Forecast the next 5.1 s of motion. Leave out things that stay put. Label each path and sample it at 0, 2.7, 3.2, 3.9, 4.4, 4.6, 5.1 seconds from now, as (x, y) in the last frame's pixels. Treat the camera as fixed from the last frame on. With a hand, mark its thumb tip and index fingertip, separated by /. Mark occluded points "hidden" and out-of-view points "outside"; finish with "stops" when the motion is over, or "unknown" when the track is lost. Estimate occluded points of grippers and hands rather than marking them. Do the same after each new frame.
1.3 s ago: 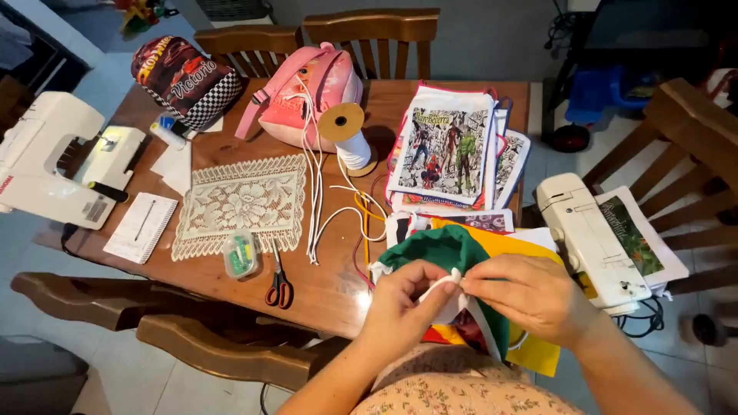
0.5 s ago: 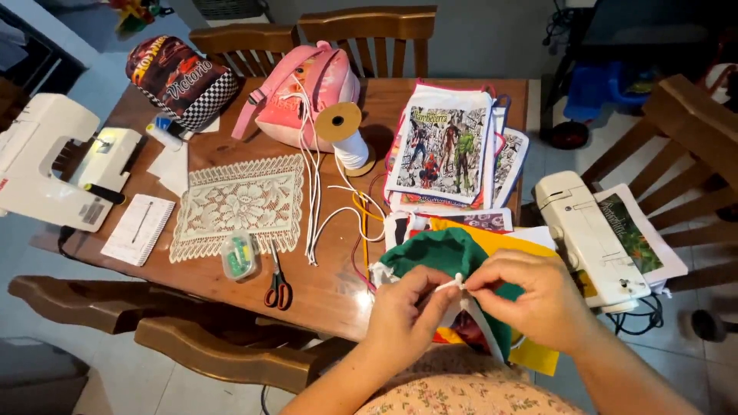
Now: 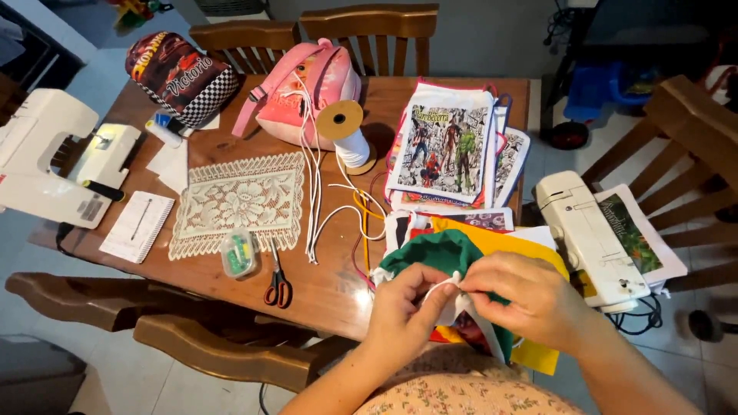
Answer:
green and white drawstring bag with car print: (452, 277) (458, 278) (477, 287) (460, 279) (464, 296) stops
white drawstring cord: (444, 284) hidden (500, 317) hidden hidden hidden hidden
left hand: (450, 287)/(448, 291) (461, 306)/(447, 314) (450, 297)/(442, 310) (459, 311)/(458, 316) (467, 345)/(450, 307) (447, 311)/(449, 311) (445, 317)/(445, 317)
right hand: (470, 291)/(464, 286) (487, 318)/(480, 309) (504, 297)/(514, 300) (473, 320)/(458, 306) (466, 335)/(460, 334) (474, 308)/(470, 307) (476, 319)/(460, 313)

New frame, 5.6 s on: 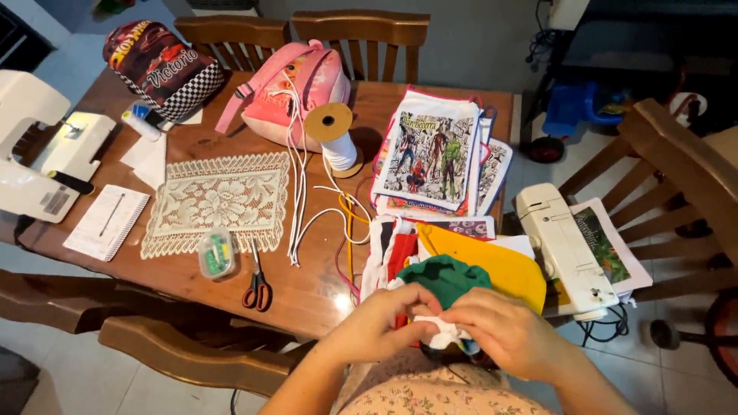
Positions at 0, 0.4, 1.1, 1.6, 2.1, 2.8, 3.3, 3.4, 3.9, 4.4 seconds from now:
left hand: (437, 331)/(438, 317) (410, 310)/(402, 319) (446, 355)/(427, 318) (437, 345)/(424, 314) (439, 329)/(431, 330) (434, 323)/(425, 331) (444, 330)/(438, 329) (447, 351)/(436, 319) (432, 322)/(425, 321) (427, 320)/(420, 324)
right hand: (464, 323)/(445, 315) (481, 311)/(472, 309) (444, 344)/(432, 340) (447, 334)/(433, 310) (453, 331)/(441, 321) (450, 331)/(448, 322) (453, 337)/(445, 324) (450, 343)/(440, 332) (443, 327)/(439, 318) (451, 321)/(439, 313)

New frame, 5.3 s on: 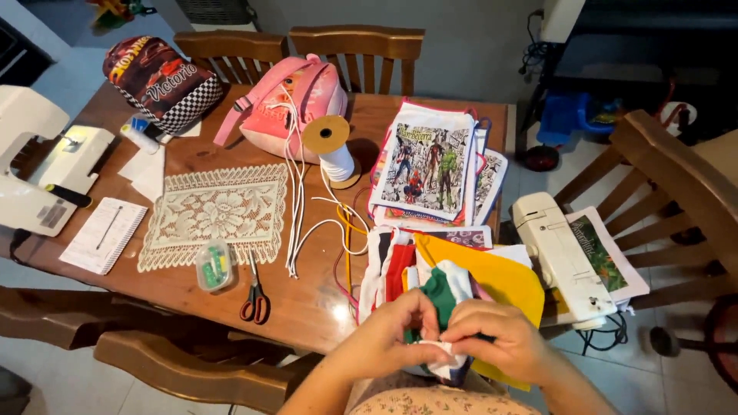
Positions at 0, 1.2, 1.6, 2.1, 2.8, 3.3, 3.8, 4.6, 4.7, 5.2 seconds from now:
green and white drawstring bag with car print: (443, 317) (444, 324) (449, 329) (456, 331) (463, 324) (437, 297) (448, 317) (446, 327) (443, 322) (439, 327)
left hand: (449, 361)/(429, 331) (443, 336)/(441, 332) (438, 343)/(436, 337) (386, 333)/(379, 343) (385, 403)/(377, 400) (435, 316)/(436, 319) (442, 363)/(420, 331) (438, 371)/(426, 341) (432, 353)/(432, 341) (435, 362)/(435, 324)
right hand: (451, 350)/(442, 339) (453, 336)/(451, 334) (463, 336)/(453, 334) (531, 313)/(519, 301) (579, 303)/(538, 276) (456, 326)/(446, 310) (442, 356)/(434, 345) (445, 363)/(432, 356) (447, 351)/(438, 344) (442, 351)/(432, 353)

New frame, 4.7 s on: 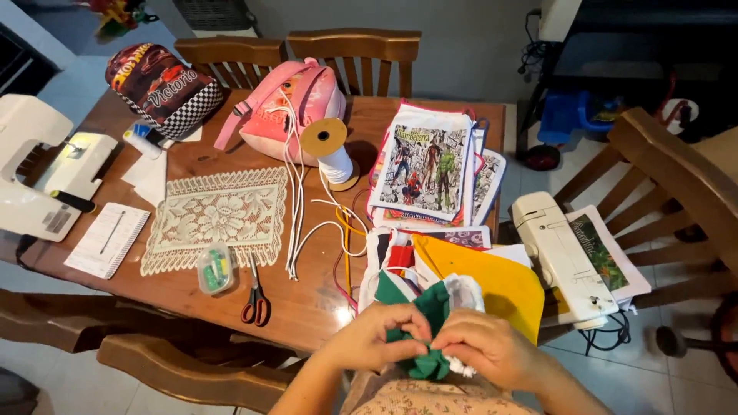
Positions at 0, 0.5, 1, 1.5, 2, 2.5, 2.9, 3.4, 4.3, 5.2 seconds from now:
green and white drawstring bag with car print: (438, 323) (435, 327) (432, 309) (454, 320) (437, 336) (440, 320) (444, 331) (445, 324) (433, 319) (435, 325)
left hand: (427, 354)/(427, 341) (430, 362)/(431, 325) (403, 316)/(393, 316) (434, 346)/(424, 345) (438, 374)/(414, 339) (429, 330)/(420, 335) (446, 342)/(435, 319) (422, 323)/(410, 332) (436, 361)/(426, 332) (441, 352)/(413, 328)
right hand: (443, 351)/(433, 344) (437, 351)/(428, 354) (465, 316)/(464, 312) (480, 296)/(462, 288) (441, 366)/(424, 352) (449, 334)/(443, 324) (454, 337)/(437, 331) (464, 336)/(482, 332) (444, 361)/(438, 353) (441, 362)/(421, 333)

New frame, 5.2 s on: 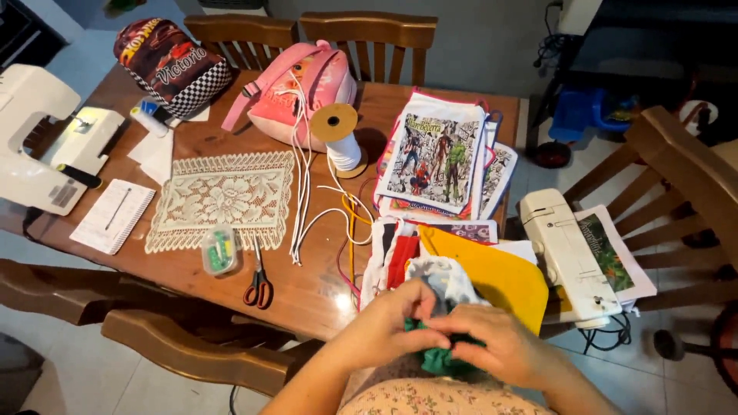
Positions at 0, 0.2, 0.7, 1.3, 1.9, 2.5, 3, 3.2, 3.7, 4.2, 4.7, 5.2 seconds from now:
green and white drawstring bag with car print: (443, 317) (447, 322) (446, 338) (453, 347) (465, 318) (445, 317) (453, 305) (453, 303) (456, 307) (458, 316) (464, 308) (466, 295)
white drawstring cord: hidden hidden hidden hidden hidden hidden (422, 338) (423, 338) (428, 343) (444, 342) (418, 303) (391, 264)
left hand: (447, 344)/(420, 319) (443, 332)/(439, 311) (441, 340)/(428, 314) (442, 349)/(440, 323) (406, 295)/(399, 298) (456, 346)/(440, 327) (443, 313)/(446, 316) (448, 309)/(443, 315) (458, 323)/(439, 306) (462, 315)/(459, 318) (451, 312)/(453, 312) (377, 266)/(383, 265)
right hand: (447, 353)/(428, 324) (458, 331)/(446, 327) (459, 343)/(438, 332) (463, 342)/(448, 338) (521, 312)/(514, 293) (461, 347)/(446, 325) (474, 345)/(475, 332) (467, 342)/(470, 333) (464, 336)/(465, 321) (476, 339)/(475, 326) (466, 332)/(470, 311) (503, 345)/(518, 315)

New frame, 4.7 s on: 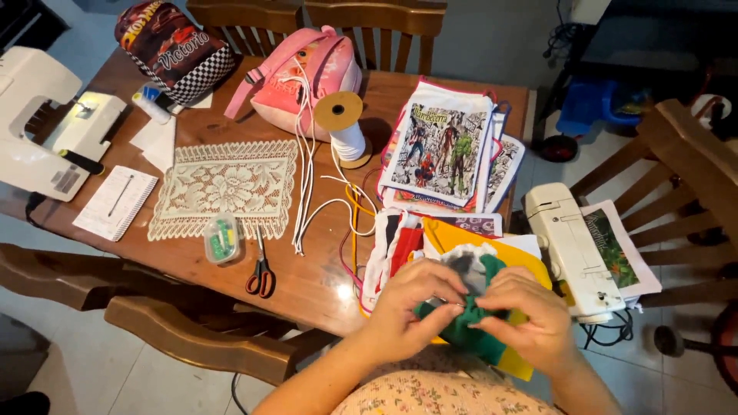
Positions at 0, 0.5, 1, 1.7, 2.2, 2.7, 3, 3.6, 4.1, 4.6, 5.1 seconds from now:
green and white drawstring bag with car print: (470, 302) (472, 288) (502, 286) (467, 247) (473, 253) stops
white drawstring cord: (423, 296) (397, 256) (394, 238) (386, 280) (419, 297) (420, 305) (422, 305) (420, 303) (416, 309) (418, 309) (441, 297)
left hand: (459, 306)/(460, 306) (383, 258)/(389, 257) (336, 222)/(339, 223) (325, 270)/(327, 271) (419, 299)/(418, 303) (419, 306)/(418, 311) (414, 306)/(413, 309) (405, 305)/(411, 306) (337, 280)/(332, 281) (398, 285)/(406, 282) (435, 297)/(434, 281)
right hand: (472, 326)/(477, 305) (509, 339)/(525, 310) (554, 283)/(570, 269) (514, 307)/(509, 302) (429, 302)/(424, 289) (426, 309)/(420, 303) (424, 312)/(423, 293) (435, 296)/(432, 289) (452, 287)/(450, 279) (442, 317)/(439, 309) (438, 333)/(438, 330)

